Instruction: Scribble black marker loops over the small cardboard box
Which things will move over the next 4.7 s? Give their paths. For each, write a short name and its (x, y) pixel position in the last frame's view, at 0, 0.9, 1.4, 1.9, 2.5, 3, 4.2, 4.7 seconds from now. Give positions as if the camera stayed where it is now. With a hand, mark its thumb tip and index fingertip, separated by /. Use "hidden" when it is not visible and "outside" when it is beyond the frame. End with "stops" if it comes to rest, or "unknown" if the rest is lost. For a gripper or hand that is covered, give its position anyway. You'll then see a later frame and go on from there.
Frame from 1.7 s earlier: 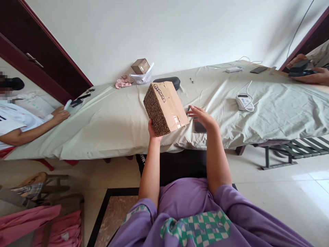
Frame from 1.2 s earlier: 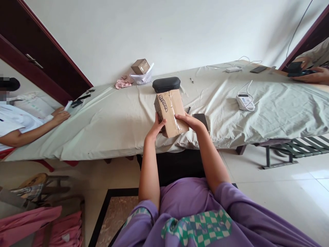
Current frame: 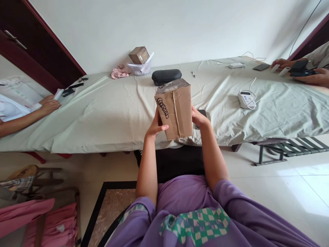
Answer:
small cardboard box with black scribbles: (174, 110) (170, 109) (174, 124) (167, 102) (177, 103) (181, 116) (175, 109) (177, 108)
left hand: (166, 126)/(164, 106) (164, 112)/(145, 94) (154, 109)/(156, 112) (170, 105)/(148, 97) (155, 100)/(162, 100) (165, 112)/(169, 113) (165, 116)/(158, 96) (168, 122)/(159, 100)
right hand: (189, 113)/(180, 98) (180, 109)/(176, 103) (182, 103)/(180, 117) (168, 113)/(181, 83) unknown

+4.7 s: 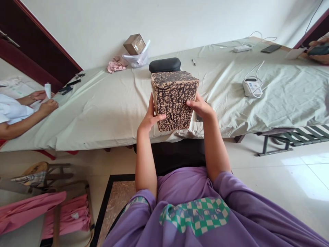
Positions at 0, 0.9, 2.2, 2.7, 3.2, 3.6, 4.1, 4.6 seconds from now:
small cardboard box with black scribbles: (174, 100) (161, 106) (157, 101) (159, 95) (170, 110) (172, 107) stops
black marker: hidden (191, 101) (200, 91) (200, 89) (200, 104) stops
left hand: (165, 115)/(155, 93) (154, 110)/(149, 102) (147, 104)/(152, 103) (144, 101)/(154, 99) (156, 112)/(164, 110) stops
right hand: (187, 100)/(184, 81) (186, 102)/(186, 101) (194, 93)/(187, 82) (195, 86)/(200, 83) (189, 96)/(183, 96) (187, 95)/(186, 98) stops

